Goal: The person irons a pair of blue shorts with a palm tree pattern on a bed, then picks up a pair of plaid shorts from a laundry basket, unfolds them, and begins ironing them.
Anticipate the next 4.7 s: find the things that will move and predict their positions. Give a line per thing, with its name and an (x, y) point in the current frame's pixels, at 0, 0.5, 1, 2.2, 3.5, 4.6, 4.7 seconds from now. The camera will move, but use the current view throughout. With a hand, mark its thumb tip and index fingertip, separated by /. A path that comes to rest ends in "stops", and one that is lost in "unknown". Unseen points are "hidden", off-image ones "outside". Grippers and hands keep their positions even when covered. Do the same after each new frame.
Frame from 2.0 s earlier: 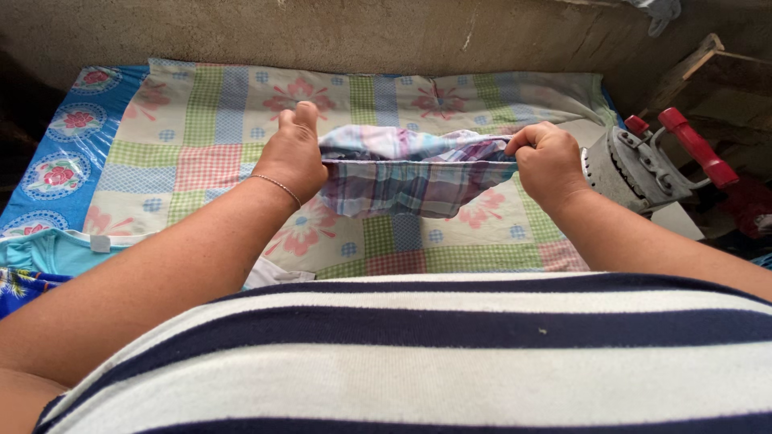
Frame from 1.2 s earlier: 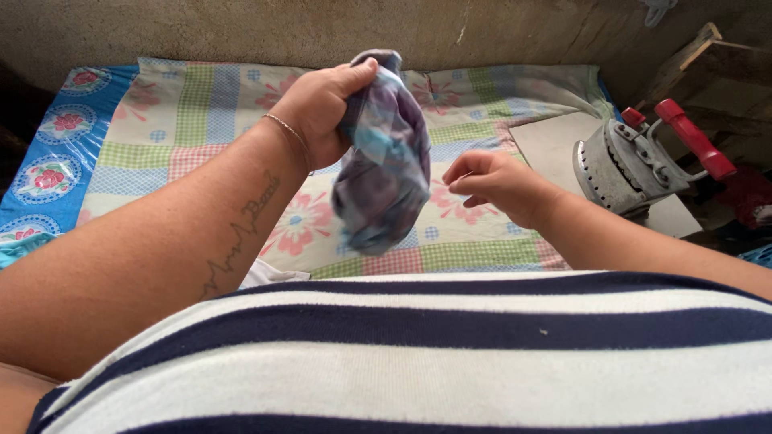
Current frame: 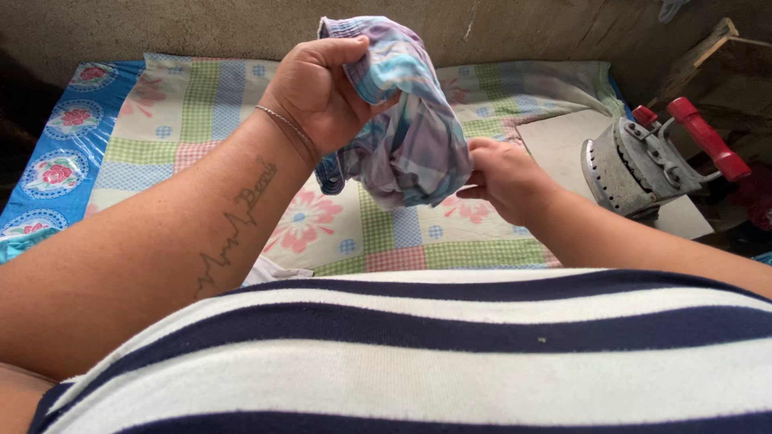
plaid shorts: (402, 118) (412, 141) (403, 117) (419, 89) (374, 197) (361, 192) (361, 196)
left hand: (359, 40)/(376, 35) (335, 53)/(336, 57) (318, 25)/(319, 37) (315, 42)/outside (305, 202)/(296, 178) (304, 171)/(306, 182) (307, 183)/(307, 199)
right hand: (462, 155)/(446, 159) (501, 124)/(495, 124) (515, 121)/(510, 116) (536, 95)/(545, 77) (458, 203)/(453, 201) (417, 192)/(417, 186) (424, 193)/(432, 196)

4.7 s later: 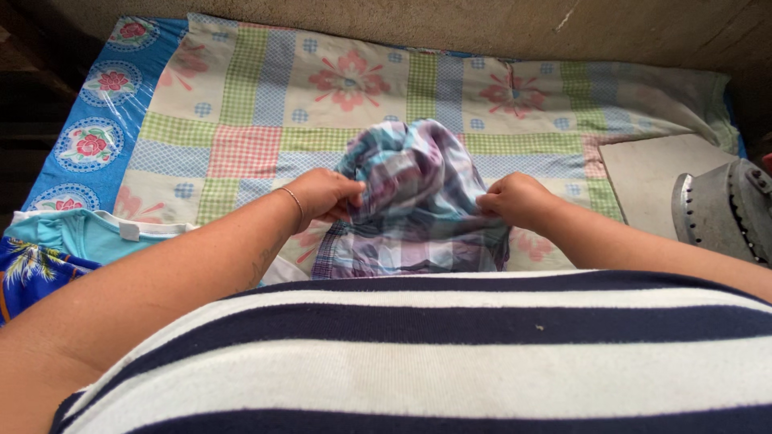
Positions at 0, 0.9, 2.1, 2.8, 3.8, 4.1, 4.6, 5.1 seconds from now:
plaid shorts: (413, 203) (418, 220) (427, 203) (452, 205) (455, 204) (455, 206) (442, 186) (431, 179)
left hand: (361, 185)/(358, 200) (366, 208)/(362, 206) (355, 138)/(362, 141) (459, 171)/(452, 141) (455, 155)/(445, 153) (460, 160)/(452, 156) (398, 117)/(408, 96) (366, 106)/(360, 85)
right hand: (477, 206)/(485, 209) (466, 206)/(463, 186) (501, 178)/(489, 165) (488, 169)/(481, 159) (483, 153)/(481, 147) (487, 152)/(490, 146) (542, 104)/(549, 75) (580, 78)/(583, 80)

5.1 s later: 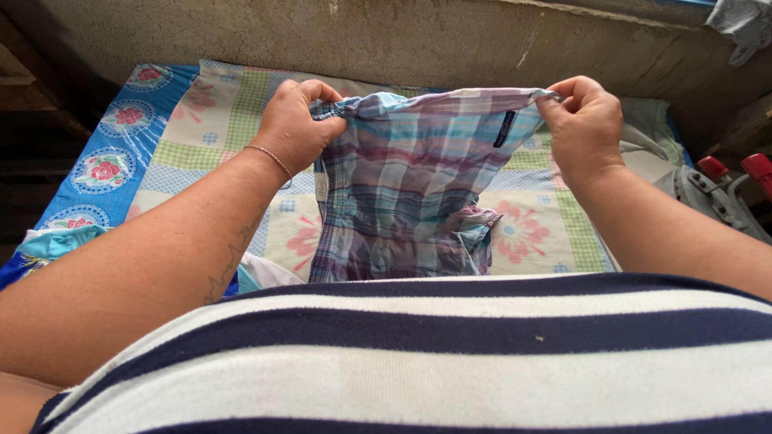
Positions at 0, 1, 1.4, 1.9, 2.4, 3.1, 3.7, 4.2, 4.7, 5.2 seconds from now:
plaid shorts: (408, 190) (396, 200) (391, 198) (389, 200) (385, 195) (387, 179) (397, 190) (391, 183) (391, 180) (390, 190)
left hand: (343, 124)/(336, 105) (345, 185)/(344, 159) (342, 208)/(337, 192) (331, 196)/(330, 186) (326, 161)/(330, 160) (317, 140)/(319, 137) (323, 125)/(332, 135) (319, 133)/(318, 121) (338, 212)/(334, 166) (327, 227)/(326, 175)
right hand: (538, 93)/(541, 95) (482, 179)/(472, 159) (477, 235)/(468, 219) (478, 209)/(479, 201) (456, 200)/(455, 191) (450, 151)/(452, 135) (437, 120)/(429, 118) (448, 129)/(453, 96) (472, 189)/(471, 181) (474, 200)/(472, 181)

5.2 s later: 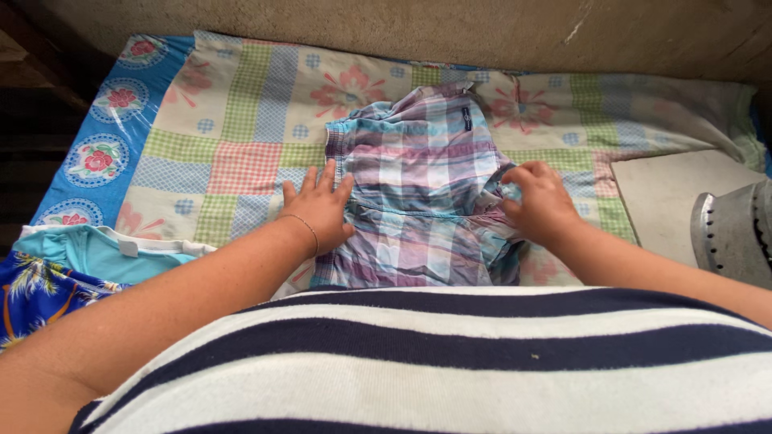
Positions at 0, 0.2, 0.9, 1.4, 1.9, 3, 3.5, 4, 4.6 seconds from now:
plaid shorts: (416, 193) (416, 197) (427, 202) (431, 199) (432, 203) (428, 210) (421, 212) (425, 209) (419, 199)
left hand: (351, 230)/(350, 176) (354, 248)/(361, 199) (354, 267)/(346, 223) (355, 269)/(353, 251) (356, 276)/(360, 255) (345, 271)/(354, 263) (336, 269)/(341, 270) (349, 278)/(345, 264) (384, 279)/(391, 251)
right hand: (505, 205)/(504, 185) (496, 226)/(495, 203) (510, 248)/(513, 228) (506, 271)/(500, 258) (505, 278)/(503, 267) (514, 302)/(517, 302) (498, 331)/(494, 313) (507, 318)/(503, 315) (514, 249)/(518, 224)

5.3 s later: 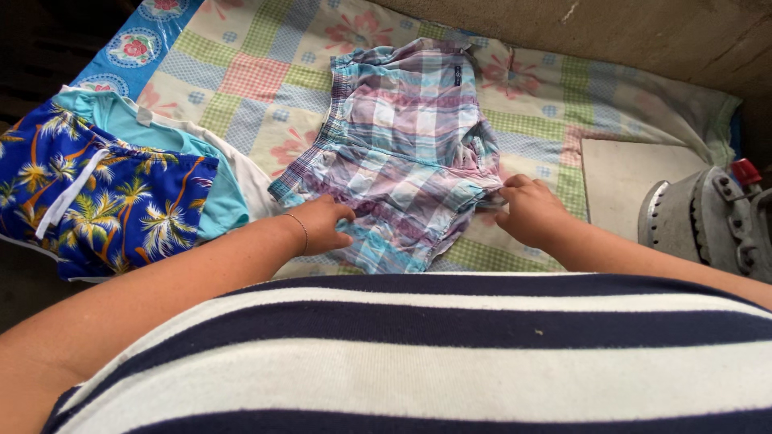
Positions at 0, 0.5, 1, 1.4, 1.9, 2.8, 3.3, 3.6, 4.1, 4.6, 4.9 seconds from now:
plaid shorts: (398, 157) (393, 162) (393, 166) (395, 161) (394, 162) (399, 159) (385, 142) stops
metal charcoal iron with red handle: (706, 223) (706, 223) (706, 223) (706, 223) (706, 223) (706, 223) (706, 223) (706, 223) (741, 242) (759, 244) (766, 243)
left hand: (349, 243)/(352, 220) (346, 207)/(346, 188) (327, 197)/(342, 162) (325, 200)/(331, 161) (327, 204)/(332, 162) (340, 213)/(346, 160) (402, 217)/(420, 166) (444, 223)/(466, 172) (478, 227)/(502, 176) (503, 231)/(529, 182) (508, 232)/(532, 184)
right hand: (499, 221)/(499, 195) (483, 187)/(476, 169) (475, 183)/(463, 157) (482, 169)/(493, 171) (465, 163)/(459, 148) (483, 194)/(484, 169) (520, 204)/(523, 175) (602, 175)/(611, 148) outside outside outside

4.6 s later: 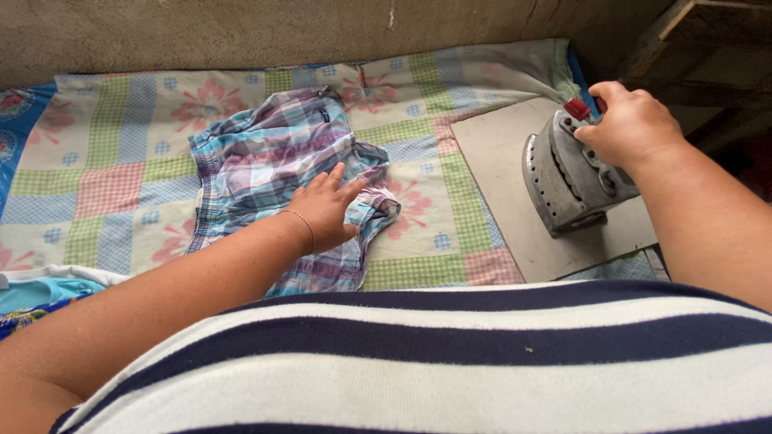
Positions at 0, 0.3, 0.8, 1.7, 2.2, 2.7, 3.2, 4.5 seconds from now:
plaid shorts: (287, 178) (287, 178) (287, 178) (287, 178) (287, 178) (287, 178) (328, 180) (289, 199)
metal charcoal iron with red handle: (579, 166) (583, 164) (582, 169) (475, 249) (462, 223) (399, 240) (399, 240) (428, 237)
left hand: (353, 234)/(364, 180) (359, 234)/(368, 181) (351, 238)/(360, 188) (276, 288)/(290, 230) (263, 308)/(280, 255) (258, 289)/(267, 258) (206, 286)/(224, 265) (250, 322)/(276, 279)
right hand: (579, 134)/(600, 90) (605, 130)/(623, 71) (613, 142)/(624, 77) (512, 222)/(511, 163) (508, 185)/(519, 133) (385, 240)/(375, 221) (371, 328)/(358, 309) (499, 181)/(497, 129)

